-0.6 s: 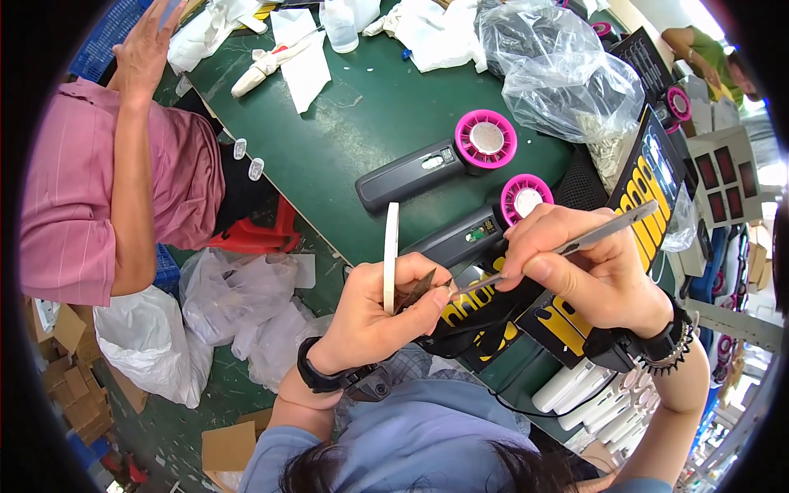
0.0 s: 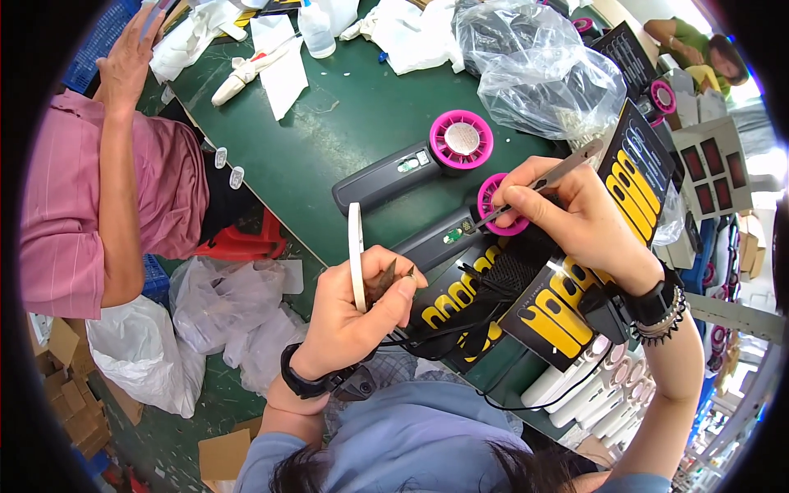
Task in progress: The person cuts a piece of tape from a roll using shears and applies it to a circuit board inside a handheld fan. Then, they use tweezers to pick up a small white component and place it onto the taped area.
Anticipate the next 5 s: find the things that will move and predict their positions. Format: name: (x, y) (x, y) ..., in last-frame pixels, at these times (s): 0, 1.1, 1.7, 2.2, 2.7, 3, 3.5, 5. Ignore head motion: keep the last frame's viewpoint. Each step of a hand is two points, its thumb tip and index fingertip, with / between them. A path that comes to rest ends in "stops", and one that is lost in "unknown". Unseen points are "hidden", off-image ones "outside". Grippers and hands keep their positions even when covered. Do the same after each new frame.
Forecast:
white tape roll: (356, 255) (365, 257) (365, 259) (364, 260) (366, 259) (374, 265) (382, 275) hidden
small dark shears: (385, 282) (389, 286) (388, 290) (388, 290) (390, 289) (401, 296) (405, 310) hidden
metal tweezers: (538, 186) (536, 199) (537, 223) (530, 272) (561, 249) (572, 295) (558, 295) (474, 190)
left hand: (405, 279)/(415, 281) (416, 288)/(421, 286) (414, 290)/(419, 289) (416, 292)/(418, 291) (416, 293)/(421, 291) (425, 302)/(432, 299) (431, 313)/(436, 308) unknown
right hand: (509, 193)/(504, 203) (501, 214)/(499, 215) (507, 231)/(501, 230) (504, 260)/(492, 250) (529, 254)/(526, 247) (540, 303)/(527, 298) (521, 304)/(507, 302) (482, 201)/(437, 184)

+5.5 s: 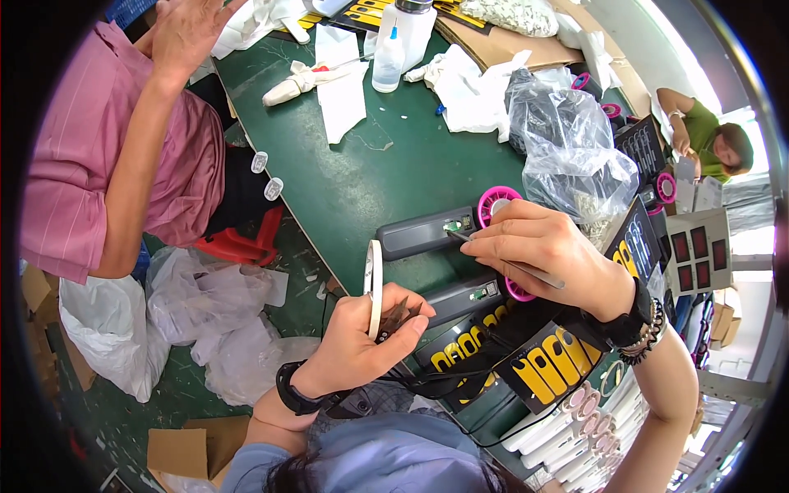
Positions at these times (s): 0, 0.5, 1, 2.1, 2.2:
white tape roll: (375, 288) (369, 288) (368, 301) (456, 336) (454, 336)
small dark shears: (394, 318) (389, 317) (381, 342) (466, 368) (462, 369)
metal tweezers: (507, 259) (512, 248) (653, 266) (565, 432) (565, 433)
left hand: (418, 322)/(425, 316) (414, 321)/(421, 315) (408, 348)/(414, 340) (493, 374)/(479, 359) (492, 375)/(478, 361)
right hand: (496, 265)/(477, 250) (493, 256)/(479, 241) (652, 268)/(629, 261) (553, 427)/(558, 422) (553, 428)/(558, 423)

